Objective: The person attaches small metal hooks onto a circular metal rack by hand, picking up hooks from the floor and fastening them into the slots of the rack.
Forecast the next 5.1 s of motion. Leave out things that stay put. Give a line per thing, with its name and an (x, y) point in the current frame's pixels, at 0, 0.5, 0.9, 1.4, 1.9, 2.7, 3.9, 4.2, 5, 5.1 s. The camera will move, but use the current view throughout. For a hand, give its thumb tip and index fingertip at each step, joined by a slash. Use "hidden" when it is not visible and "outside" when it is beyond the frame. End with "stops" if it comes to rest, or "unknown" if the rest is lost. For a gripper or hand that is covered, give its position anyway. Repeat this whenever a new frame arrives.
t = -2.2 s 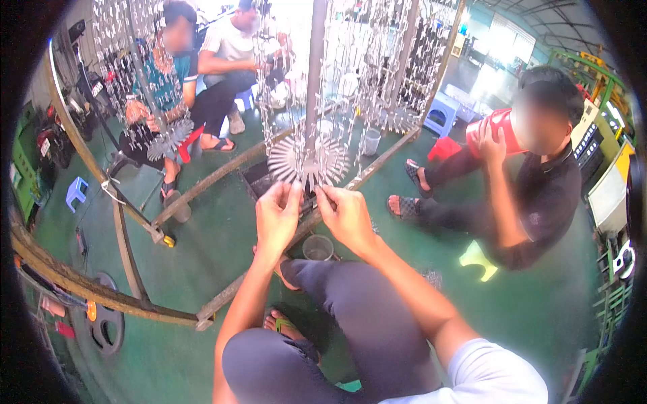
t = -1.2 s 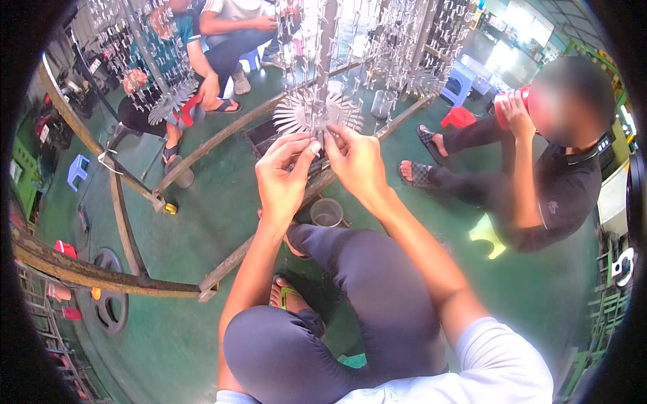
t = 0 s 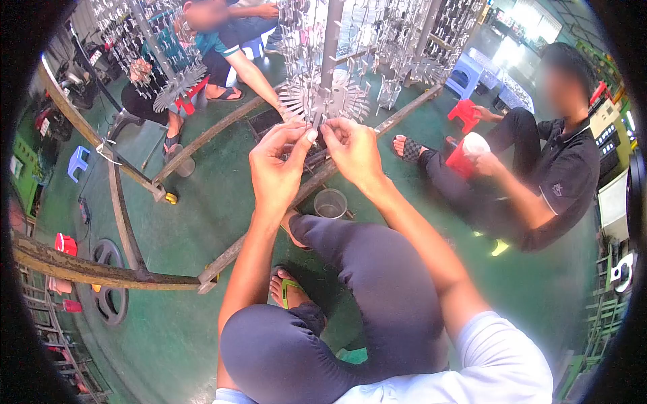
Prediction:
bunch of small metal hooks: (312, 131) (321, 131) (304, 122) (306, 119) (328, 128) (322, 122) (338, 132) (343, 137) stops
left hand: (310, 136)/(311, 131) (320, 134)/(318, 129) (302, 127)/(299, 120) (305, 123)/(300, 117) (326, 131)/(320, 125) (318, 131)/(317, 121) (333, 135)/(331, 130) (340, 140)/(337, 133) (347, 149)/(344, 137) (343, 149)/(338, 137)
right hand: (325, 130)/(327, 127) (325, 141)/(323, 134) (320, 147)/(321, 141) (329, 147)/(330, 142) (336, 141)/(334, 136) (326, 128)/(330, 123) (340, 143)/(344, 141) (338, 152)/(345, 150) (388, 191)/(391, 189) (394, 219)/(399, 217)

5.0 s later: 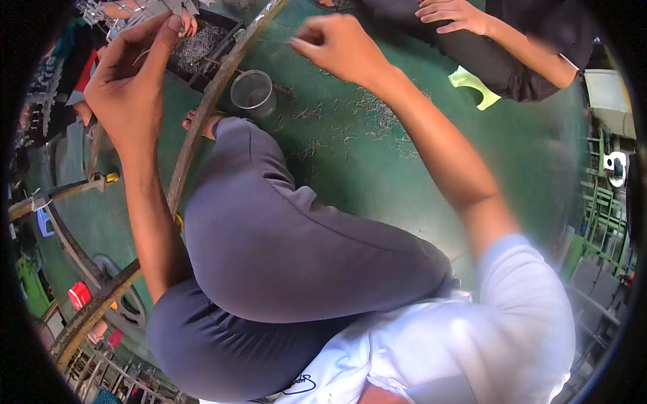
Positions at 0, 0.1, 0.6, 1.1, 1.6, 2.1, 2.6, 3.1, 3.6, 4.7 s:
bunch of small metal hooks: (172, 14) (168, 17) (166, 23) (166, 35) (145, 48) (151, 54) (155, 62) (158, 58) (150, 56) (180, 49)
small metal wire hook: hidden hidden hidden hidden hidden hidden (194, 54) (168, 62) (162, 67) (179, 39)
left hand: (173, 24)/(166, 12) (167, 29)/(160, 18) (170, 33)/(156, 26) (162, 40)/(151, 36) (149, 55)/(139, 51) (146, 58)/(139, 56) (143, 64)/(144, 60) (149, 65)/(142, 60) (145, 64)/(141, 62) (180, 53)/(173, 48)
right hand: (297, 46)/(306, 42) (335, 80)/(343, 76) (344, 128)/(344, 126) (336, 141)/(339, 135) (334, 121)/(335, 117) (319, 125)/(326, 121) (201, 78)/(200, 53) (181, 78)/(174, 54) (178, 76)/(171, 60) (162, 29)/(183, 25)

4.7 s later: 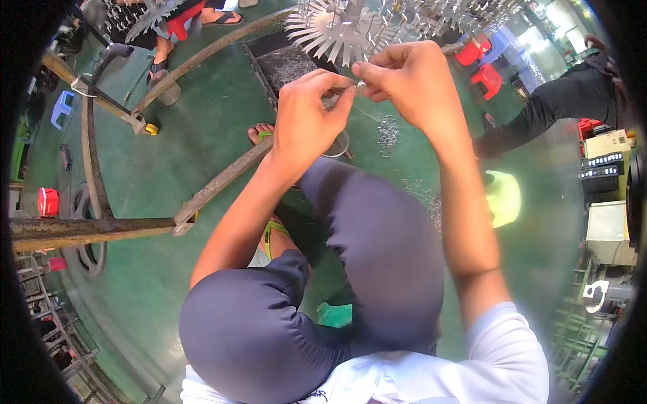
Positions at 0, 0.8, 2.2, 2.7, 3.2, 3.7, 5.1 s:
bunch of small metal hooks: (352, 87) hidden hidden (354, 87) (374, 97) (342, 89) hidden
left hand: (351, 90)/(346, 81) (334, 55)/(341, 68) (334, 66)/(341, 68) (348, 83)/(351, 87) (377, 93)/(367, 73) (345, 90)/(331, 71) (326, 82)/(317, 67)
right hand: (362, 66)/(368, 74) (364, 60)/(372, 65) (376, 70)/(379, 82) (381, 96)/(388, 98) (385, 114)/(381, 101) (384, 214)/(385, 216) (364, 223)/(367, 220)

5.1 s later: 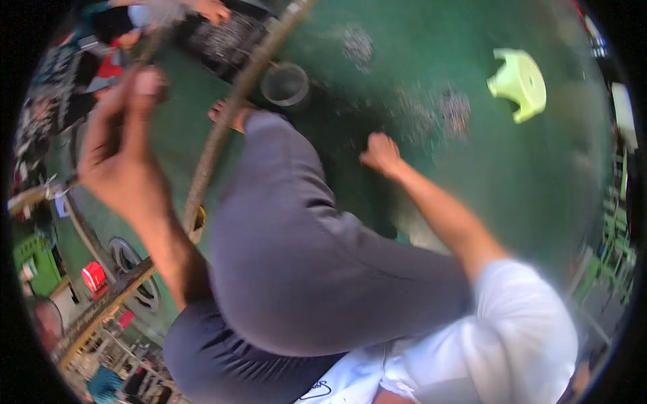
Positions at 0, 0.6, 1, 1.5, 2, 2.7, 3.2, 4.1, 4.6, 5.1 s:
bunch of small metal hooks: hidden (177, 60) (171, 69) (178, 69) (209, 63) (210, 31) hidden hidden hidden hidden
small metal wire hook: hidden (237, 66) (175, 58) (194, 71) (203, 40) (190, 17) outside (229, 8) (222, 2) outside
left hand: (144, 77)/(136, 67) (167, 71)/(163, 61) (159, 79)/(157, 64) (165, 78)/(161, 62) (210, 73)/(207, 69) (198, 39)/(196, 43) (172, 19)/(206, 17) (185, 22)/(213, 21) (189, 21)/(217, 19) (198, 12)/(225, 8)
right hand: (368, 155)/(372, 149) (255, 85)/(248, 65) (195, 71)/(193, 51) (207, 92)/(197, 73) (221, 54)/(216, 41) (193, 16)/(210, 3) outside (231, 2)/outside outside outside

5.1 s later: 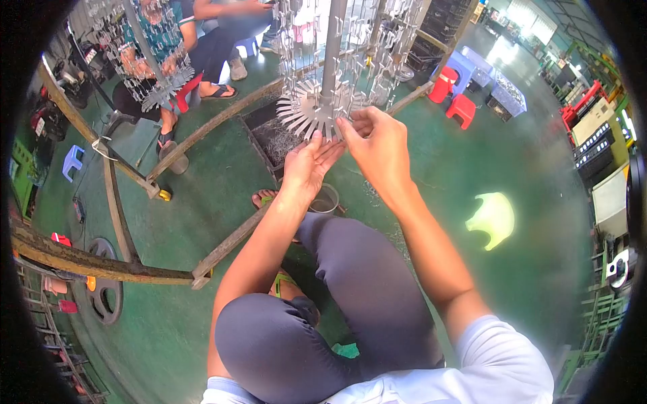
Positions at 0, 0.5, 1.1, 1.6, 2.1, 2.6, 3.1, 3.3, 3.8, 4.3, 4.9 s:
bunch of small metal hooks: hidden hidden (320, 133) (323, 137) (324, 147) stops
left hand: (317, 131)/(327, 136) (301, 132)/(310, 144) (316, 139)/(311, 132) (318, 141)/(316, 136) (322, 147)/(319, 144) (319, 148)/(324, 140) (323, 148)/(317, 139) (318, 147)/(315, 141) (319, 149)/(319, 138) (317, 149)/(320, 137) (318, 147)/(322, 142)
right hand: (342, 122)/(356, 119) (334, 120)/(345, 120) (319, 137)/(326, 137) (320, 148)/(327, 149) (330, 158)/(323, 154) (324, 156)/(330, 155) (324, 157)/(327, 152) stops

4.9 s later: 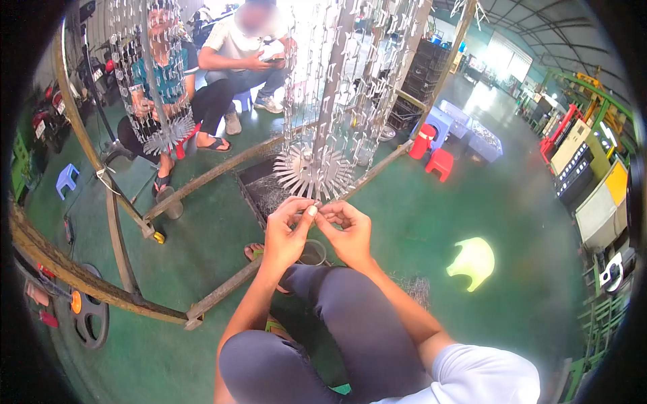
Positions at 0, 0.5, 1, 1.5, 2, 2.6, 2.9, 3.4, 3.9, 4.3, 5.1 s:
bunch of small metal hooks: (316, 205) (313, 206) (317, 205) (315, 206) (322, 208) (315, 209) (310, 210) (307, 213) (309, 209) (311, 199) (313, 191)
left hand: (312, 208)/(315, 204) (306, 204)/(314, 202) (313, 210)/(316, 206) (311, 211)/(314, 205) (320, 214)/(319, 213) (313, 215)/(304, 221) (309, 215)/(295, 222) (307, 218)/(292, 202) (306, 215)/(305, 204) (306, 203)/(305, 193) (310, 194)/(308, 188)
right hand: (317, 216)/(320, 210) (320, 212)/(324, 199) (335, 94)/(336, 91) (344, 92)/(339, 88) (349, 95)/(342, 92) (340, 90)/(331, 86) (343, 123)/(340, 113) (311, 215)/(306, 212) (313, 210)/(310, 211) (311, 204)/(304, 201) (312, 197)/(310, 193)

